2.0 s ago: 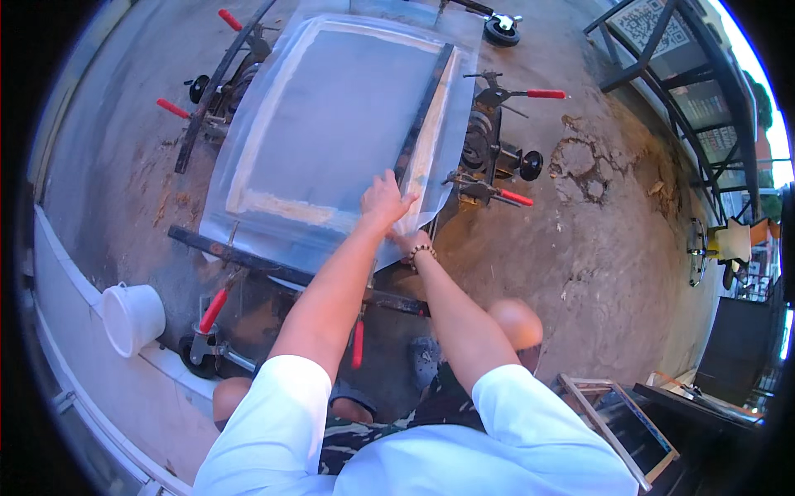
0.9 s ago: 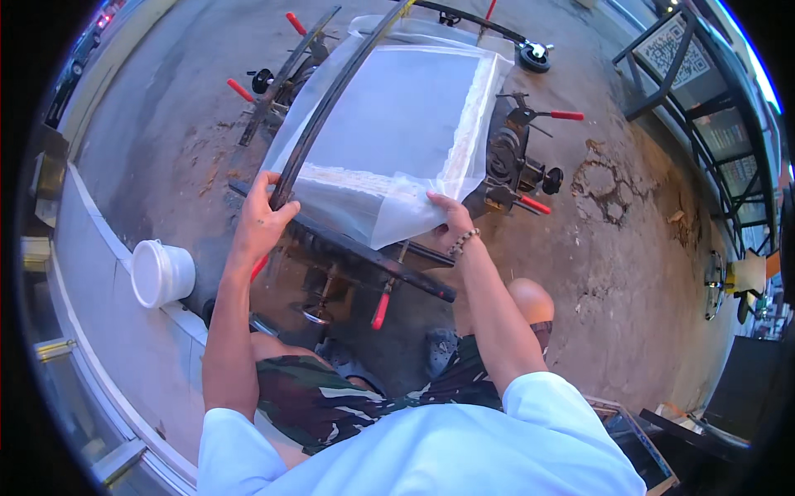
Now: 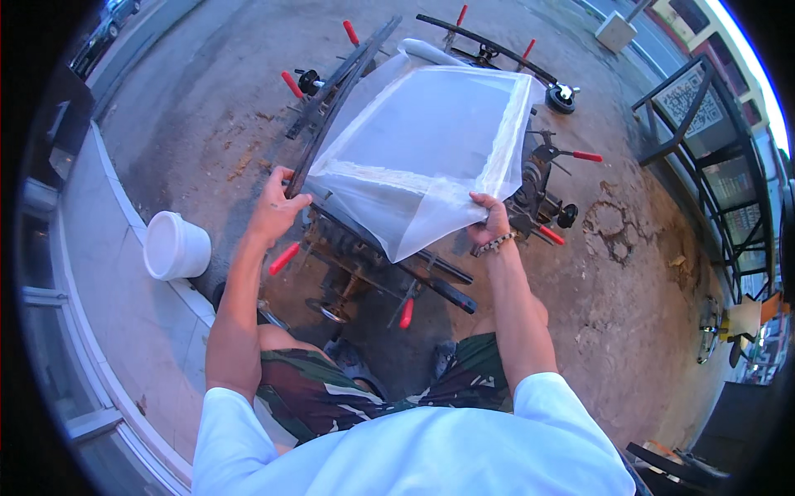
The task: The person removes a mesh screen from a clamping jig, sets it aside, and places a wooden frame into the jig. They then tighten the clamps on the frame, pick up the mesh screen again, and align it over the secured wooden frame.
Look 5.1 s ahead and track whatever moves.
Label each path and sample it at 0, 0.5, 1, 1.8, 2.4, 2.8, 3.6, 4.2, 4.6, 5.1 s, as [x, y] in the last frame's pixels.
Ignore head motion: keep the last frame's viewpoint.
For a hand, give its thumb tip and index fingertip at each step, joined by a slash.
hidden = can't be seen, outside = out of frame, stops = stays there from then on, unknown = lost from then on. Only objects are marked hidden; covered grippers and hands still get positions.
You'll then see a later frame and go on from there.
white mesh screen on wooden frame: [429, 130] [444, 121] [576, 167] [611, 322] [593, 341] [592, 331] stops
long black metal bar: [335, 97] [336, 89] [345, 9] [446, 167] [471, 171] [484, 174] [536, 172] [532, 180] stops
black clamp unit with red handles: [534, 186] [534, 186] [534, 186] [534, 186] [534, 186] [534, 186] [527, 188] [513, 185] stops
left hand: [308, 197]/[298, 181] [301, 200]/[292, 179] [297, 176]/[289, 150] [386, 232]/[381, 218] [408, 243]/[402, 230] [441, 254]/[432, 241] [524, 241]/[508, 226] [526, 255]/[501, 229] [482, 228]/[472, 217] [411, 242]/[410, 241]
right hand: [475, 193]/[469, 189] [522, 185]/[506, 176] [637, 311]/[624, 281] [578, 396]/[579, 389] [547, 382]/[550, 389] [554, 233]/[552, 239] [565, 215]/[569, 221] [600, 243]/[579, 223] [622, 246]/[596, 215] [561, 292]/[556, 301]

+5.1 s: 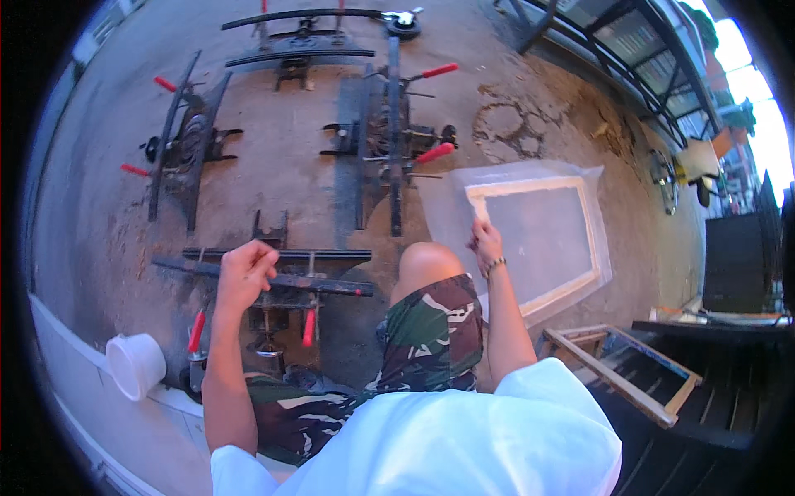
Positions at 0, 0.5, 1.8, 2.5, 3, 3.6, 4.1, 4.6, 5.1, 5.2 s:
bare wooden frame: hidden hidden [639, 383] [639, 383] [639, 383] [639, 383] [637, 371] [628, 364] [645, 398] [651, 417]
blue-stained wooden frame: [621, 370] [621, 370] [621, 370] [621, 370] [639, 333] [636, 330] [647, 328] [640, 328] [630, 333] [626, 336]
left hand: [278, 259]/[278, 259] [262, 274]/[262, 272] [240, 331]/[240, 325] [123, 284]/[126, 280] [233, 304]/[231, 303] [672, 342]/[678, 325] [675, 341]/[682, 331] [672, 340]/[677, 332] [671, 350]/[675, 341] [671, 353]/[677, 345]
right hand: [476, 220]/[475, 232] [480, 243]/[485, 247] [400, 241]/[412, 238] [646, 418]/[623, 432] [657, 337]/[651, 356] [658, 337]/[643, 364] [658, 399]/[653, 415] [653, 370]/[649, 380] [683, 464]/[680, 456] [693, 488]/[691, 478]

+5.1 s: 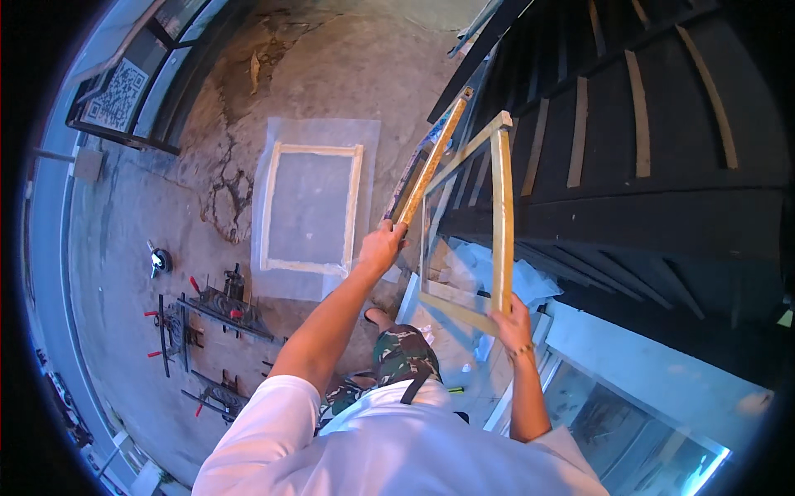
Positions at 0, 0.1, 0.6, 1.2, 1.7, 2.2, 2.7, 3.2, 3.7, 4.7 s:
bare wooden frame: [466, 223] [475, 244] [518, 343] [432, 330] [152, 438] [146, 432] [195, 380] [242, 383] [245, 382] [236, 364]
blue-stained wooden frame: [426, 161] [428, 165] [445, 181] [445, 181] [445, 181] [445, 181] [445, 181] hidden hidden hidden
left hand: [405, 242]/[403, 230] [407, 244]/[409, 230] [333, 331]/[331, 325] [324, 421]/[326, 421] [309, 437]/[306, 416] [250, 426]/[259, 411] [287, 401]/[291, 400] [293, 400]/[296, 402] [278, 385]/[286, 391] [281, 355]/[293, 367]
right hand: [492, 313]/[497, 294] [508, 340]/[513, 319] [590, 437]/[597, 411] [556, 437]/[530, 408] unknown

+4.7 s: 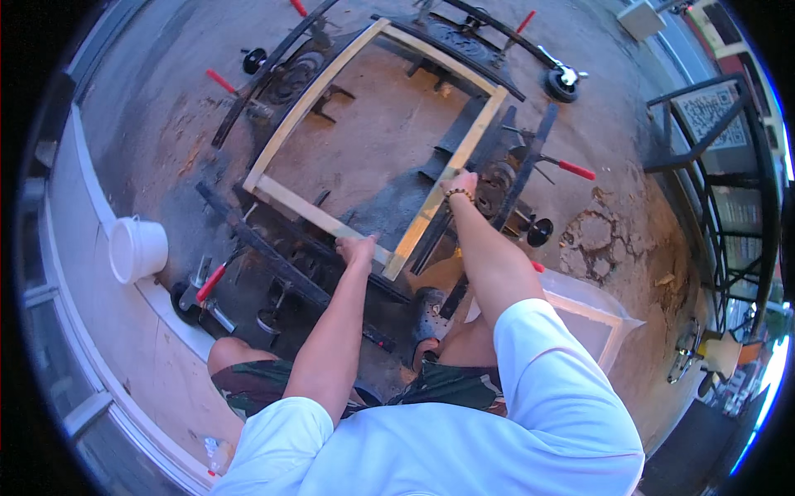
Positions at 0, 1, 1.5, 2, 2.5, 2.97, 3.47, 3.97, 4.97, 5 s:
long black metal bar: [283, 273] [283, 273] [283, 273] [283, 273] [298, 229] [292, 233] [266, 257] [253, 264] [279, 274] [279, 274]
bare wooden frame: [379, 139] [354, 144] [356, 146] [362, 139] [359, 153] [359, 153] [359, 153] [359, 153] [376, 142] [372, 144]
black clamp unit with red handles: [292, 263] [290, 275] [294, 276] [299, 266] [293, 265] [288, 274] [280, 281] [284, 281] [294, 265] [291, 266]
left hand: [374, 237]/[338, 242] [282, 289]/[275, 293] [293, 286]/[288, 289] [299, 278]/[285, 283] [243, 269]/[234, 264] [224, 253]/[211, 261] [226, 253]/[217, 256] [226, 257]/[219, 256] [218, 258]/[209, 259] [218, 259]/[209, 259]
right hand: [441, 180]/[454, 172] [326, 234]/[336, 216] [328, 234]/[336, 216] [329, 236]/[333, 212] [295, 225]/[309, 227] [284, 214]/[297, 215] [279, 257]/[288, 240] [273, 274]/[271, 248] [437, 159]/[453, 160] [440, 163]/[458, 164]

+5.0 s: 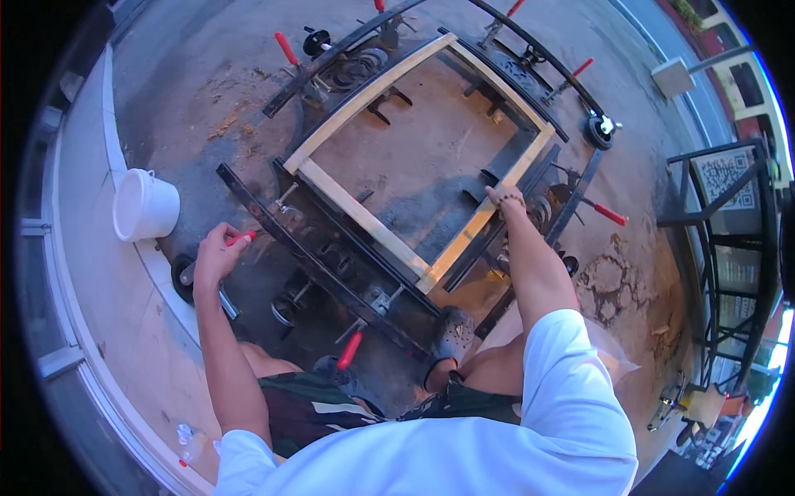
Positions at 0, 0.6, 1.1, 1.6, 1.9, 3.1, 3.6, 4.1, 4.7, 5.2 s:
black clamp unit with red handles: [324, 260] [346, 236] stops
left hand: [247, 237]/[235, 235] [319, 170]/[306, 157] [314, 142]/[316, 118] [316, 142]/[317, 118] [318, 144]/[320, 120] [322, 145]/[323, 125] [371, 159]/[370, 139] [498, 204]/[493, 187] [498, 208]/[496, 200] [496, 206]/[495, 198]
right hand: [488, 185]/[502, 190] [491, 195]/[514, 196] [483, 195]/[514, 190] [490, 193]/[516, 189] [492, 190]/[518, 189] [495, 195]/[521, 193] [501, 192]/[513, 193] [506, 190]/[506, 193] [500, 190]/[502, 194] [499, 194]/[504, 198]

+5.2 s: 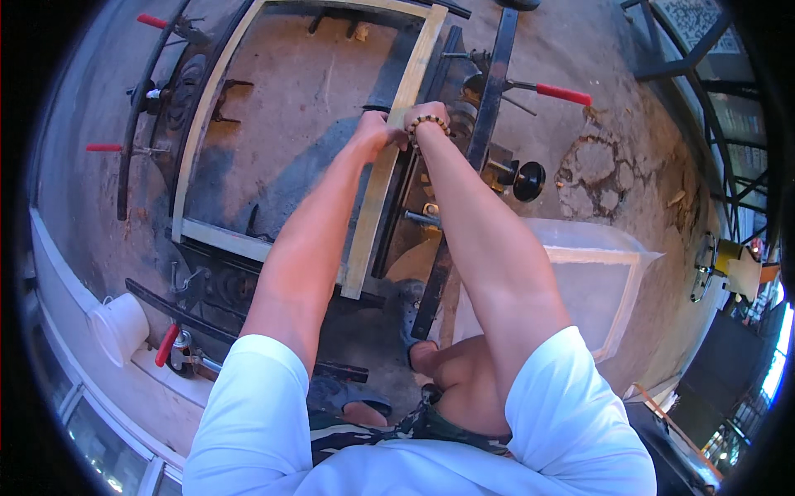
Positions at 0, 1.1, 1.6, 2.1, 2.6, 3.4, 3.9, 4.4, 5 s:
bare wooden frame: [304, 134] [301, 134] [302, 127] [298, 128] [303, 129] [301, 125] [301, 133] [292, 155] [287, 159]
black clamp unit with red handles: [462, 139] [462, 139] [462, 139] [451, 147] [453, 150] [454, 148] [448, 154] [443, 161] [450, 154]
left hand: [403, 141]/[401, 131] [400, 143]/[387, 113] [394, 144]/[385, 114] [394, 143]/[385, 115] [394, 144]/[386, 114] [396, 143]/[386, 114] [402, 146]/[388, 117] [284, 222]/[285, 192] [268, 266]/[270, 242]
right hand: [404, 123]/[414, 123] [423, 86]/[433, 91] [477, 190]/[486, 128] [464, 171]/[491, 121] [468, 172]/[495, 126] [471, 170]/[496, 121] [469, 172]/[496, 126] [473, 169]/[499, 124] [478, 166]/[499, 121]

